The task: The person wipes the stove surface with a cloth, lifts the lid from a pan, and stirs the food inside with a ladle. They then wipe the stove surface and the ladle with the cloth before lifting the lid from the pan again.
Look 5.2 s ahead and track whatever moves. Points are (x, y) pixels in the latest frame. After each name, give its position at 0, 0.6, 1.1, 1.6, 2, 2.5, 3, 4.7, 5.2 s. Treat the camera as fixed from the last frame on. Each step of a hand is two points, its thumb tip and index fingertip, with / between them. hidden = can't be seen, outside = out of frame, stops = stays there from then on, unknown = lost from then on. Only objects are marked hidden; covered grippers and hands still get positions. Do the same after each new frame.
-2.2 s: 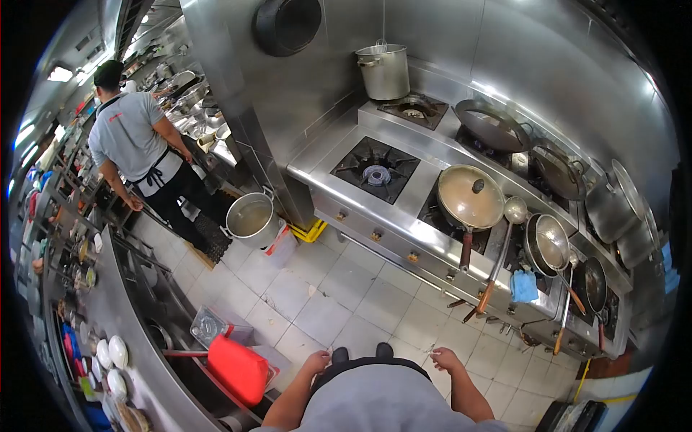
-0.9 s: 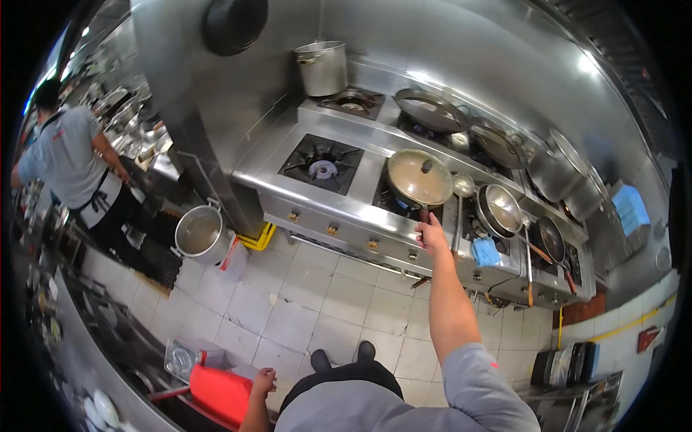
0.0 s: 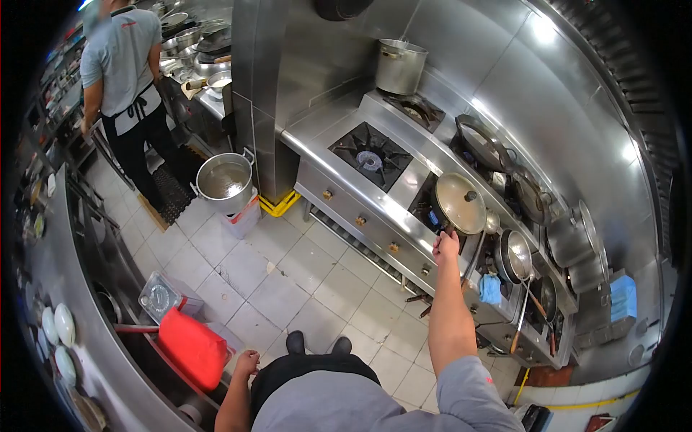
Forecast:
left hand: (258, 353)/(256, 352) (254, 361)/(253, 361) (256, 354)/(254, 353) (256, 347)/(255, 347) (262, 348)/(261, 348) (276, 353)/(274, 352) (283, 380)/(280, 378) (249, 390)/(247, 392) (250, 376)/(251, 379)
right hand: (442, 231)/(447, 228) (451, 237)/(455, 233) (452, 236)/(454, 235) (407, 317)/(403, 316) (400, 349)/(401, 348) (388, 361)/(388, 358) (397, 397)/(396, 396) (378, 415)/(379, 408) (376, 415)/(379, 409)

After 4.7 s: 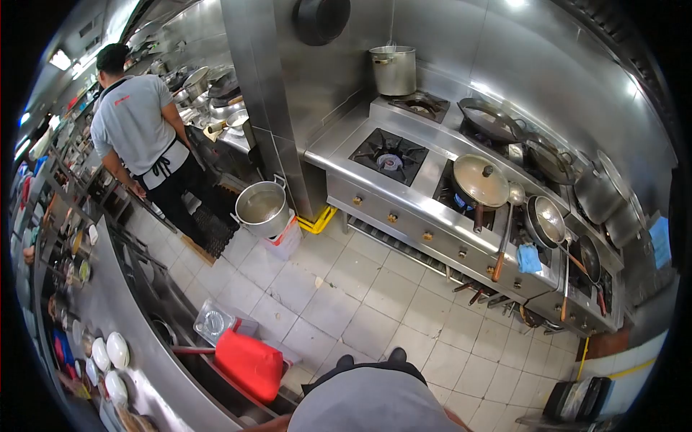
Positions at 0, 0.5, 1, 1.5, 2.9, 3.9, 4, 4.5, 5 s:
left hand: (305, 394)/(304, 397) (305, 379)/(306, 382) (300, 386)/(301, 389) (288, 376)/(287, 377) (320, 358)/(319, 356) (316, 367)/(316, 364) (316, 367)/(316, 364) stops
right hand: (434, 405)/(435, 397) (432, 403)/(435, 398) (430, 400)/(432, 396) (428, 380)/(428, 380) (420, 367)/(419, 363) (419, 374)/(419, 371) stops

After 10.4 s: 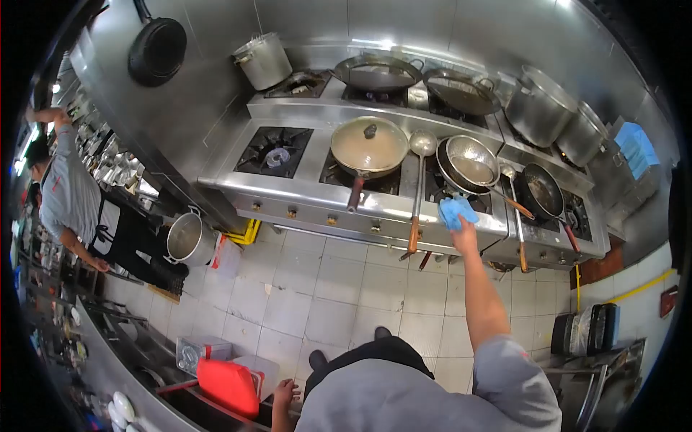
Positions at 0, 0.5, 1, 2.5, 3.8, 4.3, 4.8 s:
blue cloth: (456, 212) (441, 208) (454, 266) (455, 217) (456, 216) (465, 304) (488, 230)
left hand: (292, 379)/(293, 378) (306, 411)/(307, 412) (318, 389)/(317, 387) (410, 240)/(401, 238) (417, 223)/(419, 223) (409, 243)/(406, 242) (352, 335)/(345, 332)
right hand: (450, 231)/(459, 212) (438, 226)/(436, 214) (460, 266)/(462, 261) (455, 228)/(459, 211) (456, 226)/(454, 208) (475, 295)/(473, 291) (492, 225)/(500, 219)

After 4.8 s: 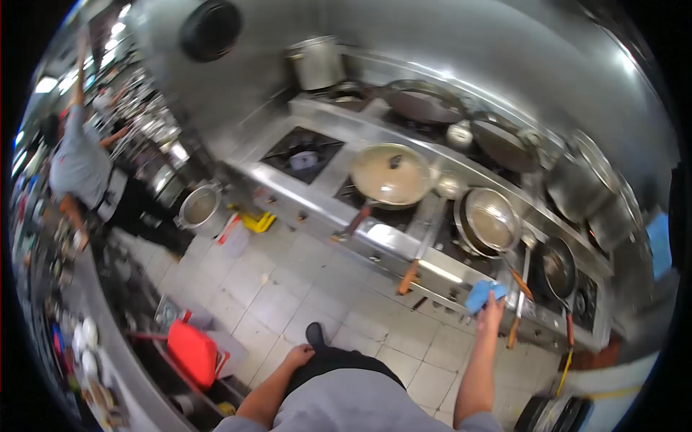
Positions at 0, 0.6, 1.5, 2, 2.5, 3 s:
blue cloth: (484, 296) (477, 284) stops
left hand: (316, 351)/(313, 346) (275, 391)/(276, 393) (237, 395)/(240, 389) (234, 381)/(238, 374) (234, 371)/(235, 367) (245, 356)/(249, 350)
right hand: (490, 292)/(501, 288) (430, 320)/(435, 315) (325, 376)/(332, 369) (324, 379)/(331, 373) (334, 358)/(340, 352) (344, 374)/(351, 370)

